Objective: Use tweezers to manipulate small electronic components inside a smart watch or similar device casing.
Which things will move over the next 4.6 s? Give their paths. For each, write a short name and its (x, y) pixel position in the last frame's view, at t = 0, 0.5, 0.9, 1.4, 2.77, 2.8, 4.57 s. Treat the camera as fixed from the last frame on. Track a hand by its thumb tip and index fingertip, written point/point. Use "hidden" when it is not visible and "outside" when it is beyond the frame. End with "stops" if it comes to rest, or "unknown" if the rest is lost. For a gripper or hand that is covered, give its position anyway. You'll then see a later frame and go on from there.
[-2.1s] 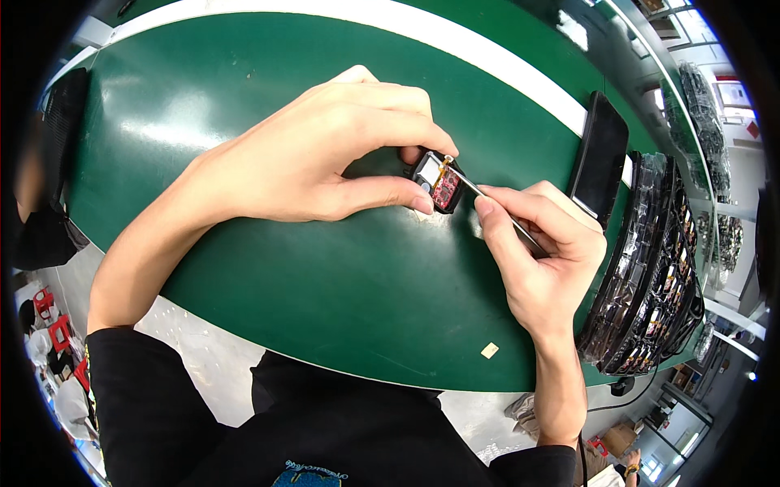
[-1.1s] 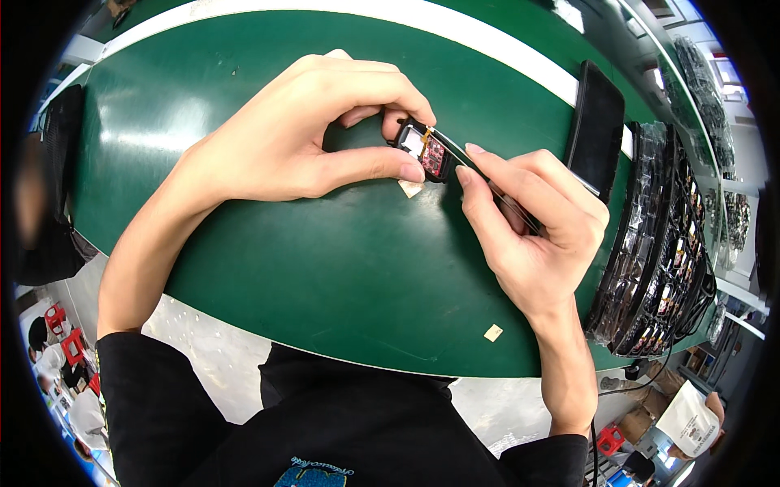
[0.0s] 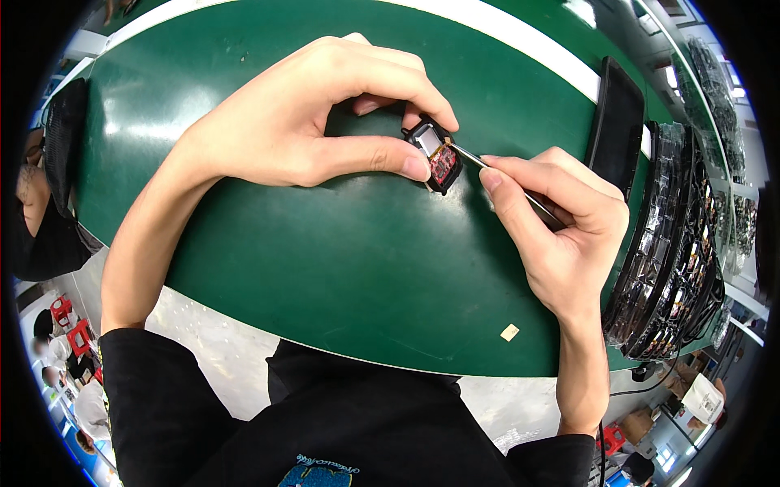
metal tweezers: (505, 181) (507, 185) (504, 184) (501, 183) (499, 188) (500, 187) (471, 142)
open black smartwatch casing: (434, 156) (436, 158) (434, 156) (432, 157) (424, 157) (424, 157) (698, 162)
left hand: (398, 180)/(445, 129) (407, 182)/(450, 137) (403, 181)/(442, 135) (402, 182)/(438, 134) (395, 182)/(437, 134) (394, 183)/(438, 135) (684, 127)/(697, 120)
right hand: (491, 179)/(490, 163) (490, 177)/(489, 161) (491, 177)/(488, 163) (489, 180)/(485, 162) (490, 182)/(490, 170) (492, 181)/(493, 168) (469, 148)/(462, 134)

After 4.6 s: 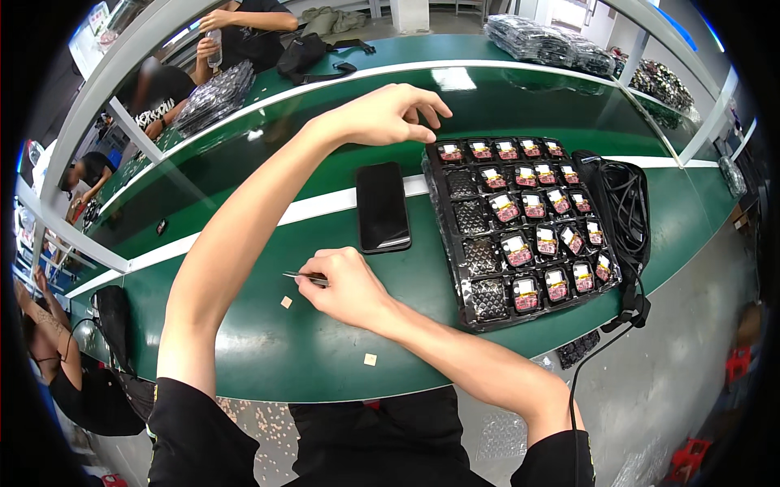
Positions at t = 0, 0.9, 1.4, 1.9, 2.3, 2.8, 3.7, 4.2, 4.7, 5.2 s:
metal tweezers: (306, 276) (327, 264) (321, 260) (327, 279) (324, 280) (325, 279) (322, 283) (321, 282) (323, 270) (314, 272)
open black smartwatch casing: hidden (288, 249) (286, 269) (296, 286) (298, 285) (296, 283) (294, 289) (293, 288) (293, 289) (308, 220)
left hand: (429, 145)/(447, 121) (295, 266)/(297, 239) (285, 290)/(279, 256) (294, 305)/(293, 272) (292, 306)/(294, 272) (290, 303)/(290, 269) (286, 308)/(291, 274) (291, 306)/(292, 279) (291, 308)/(290, 275) (308, 243)/(308, 203)
right hand: (303, 280)/(302, 275) (319, 267)/(319, 261) (318, 264)/(318, 258) (323, 280)/(319, 275) (321, 280)/(318, 277) (322, 280)/(311, 269) (316, 284)/(312, 278) (318, 284)/(313, 279) (315, 270)/(312, 264) (310, 275)/(306, 270)

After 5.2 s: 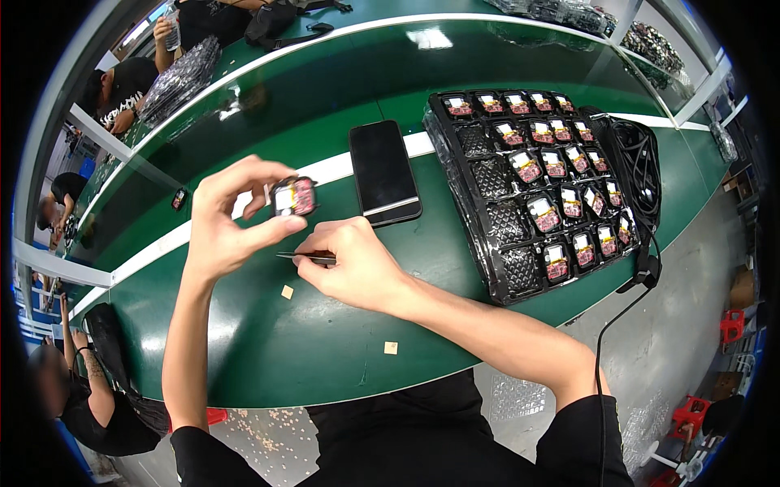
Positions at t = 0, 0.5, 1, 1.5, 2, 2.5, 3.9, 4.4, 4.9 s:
metal tweezers: (306, 256) (295, 259) (305, 260) (323, 246) (324, 252) (321, 259) (315, 269) stops
open black smartwatch casing: (294, 197) (467, 134) stops
open black smartwatch casing: (179, 198) (179, 198) (195, 198) (214, 199) (252, 265) (271, 278) stops
left hand: (296, 225)/(291, 178) (447, 136)/(494, 105) (249, 154)/(240, 125) (224, 205)/(220, 179) (267, 292)/(262, 245) (281, 301)/(275, 261) (280, 304)/(278, 266) stops
right hand: (303, 261)/(297, 255) (298, 263)/(297, 261) (300, 264)/(300, 259) (313, 251)/(311, 244) (315, 257)/(312, 250) (315, 261)/(310, 252) (312, 271)/(303, 263) stops

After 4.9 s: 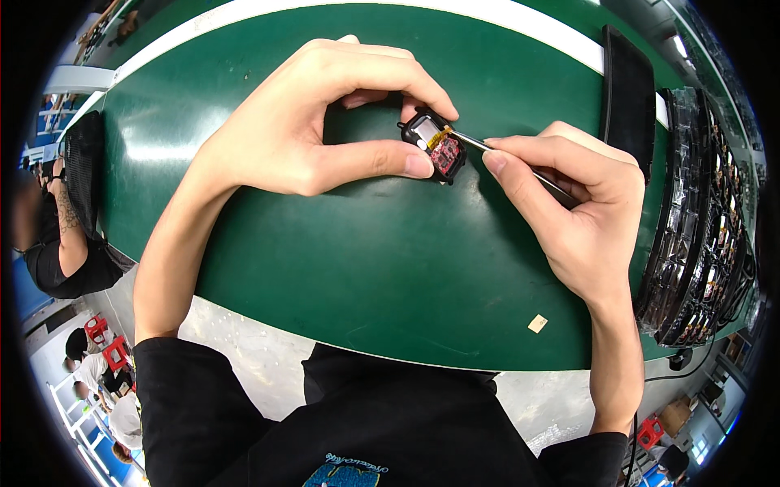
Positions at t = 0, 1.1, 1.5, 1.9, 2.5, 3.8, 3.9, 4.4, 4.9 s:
metal tweezers: (514, 167) (513, 167) (512, 167) (506, 164) (510, 170) (514, 131) (508, 123) (483, 127) (465, 131)
open black smartwatch casing: (434, 145) (434, 145) (432, 145) (431, 145) (429, 146) (408, 143) (390, 106) (697, 197) (707, 213)
left hand: (402, 180)/(441, 119) (407, 174)/(443, 121) (402, 172)/(440, 120) (405, 175)/(439, 129) (405, 177)/(440, 126) (400, 170)/(414, 114) (394, 138)/(395, 86) (694, 234)/(720, 200) (671, 264)/(716, 242)
right hand: (498, 160)/(491, 146) (499, 160)/(492, 147) (497, 160)/(490, 147) (496, 159)/(489, 146) (499, 164)/(498, 153) (506, 129)/(505, 113) (506, 124)/(504, 110) (486, 139)/(486, 139) (464, 141)/(460, 132)

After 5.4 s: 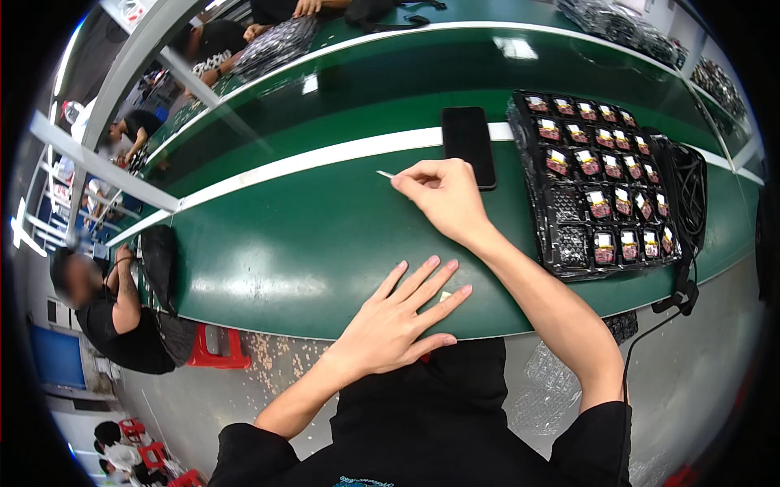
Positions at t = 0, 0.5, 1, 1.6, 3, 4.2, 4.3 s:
metal tweezers: (402, 180) (402, 177) (440, 256) (456, 269) (423, 246) hidden hidden
left hand: (454, 343)/(470, 287) (280, 352)/(273, 330) (447, 338)/(434, 282) (386, 343)/(387, 336) (403, 376)/(406, 368) (155, 215)/(202, 243) (105, 177)/(155, 227)
right hand: (398, 181)/(398, 178) (410, 172)/(410, 171) (462, 248)/(459, 242) (471, 264)/(470, 256) (418, 247)/(425, 242) (113, 157)/(153, 126) (107, 121)/(141, 135)

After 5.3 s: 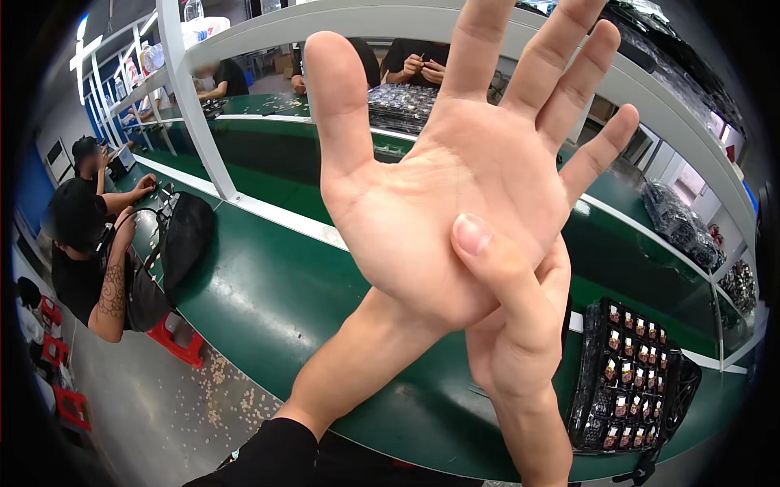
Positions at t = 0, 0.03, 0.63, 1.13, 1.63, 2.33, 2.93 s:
left hand: (340, 55)/(530, 19) (344, 56)/(542, 23) (473, 61)/(636, 58) (680, 198)/(686, 154) (634, 297)/(642, 234) (666, 265)/(615, 273) (571, 193)/(582, 173)
right hand: (475, 217)/(463, 170) (479, 216)/(466, 169) (691, 233)/(591, 125) (683, 186)/(667, 178) (625, 325)/(616, 198) (611, 235)/(591, 160) (495, 186)/(563, 138)

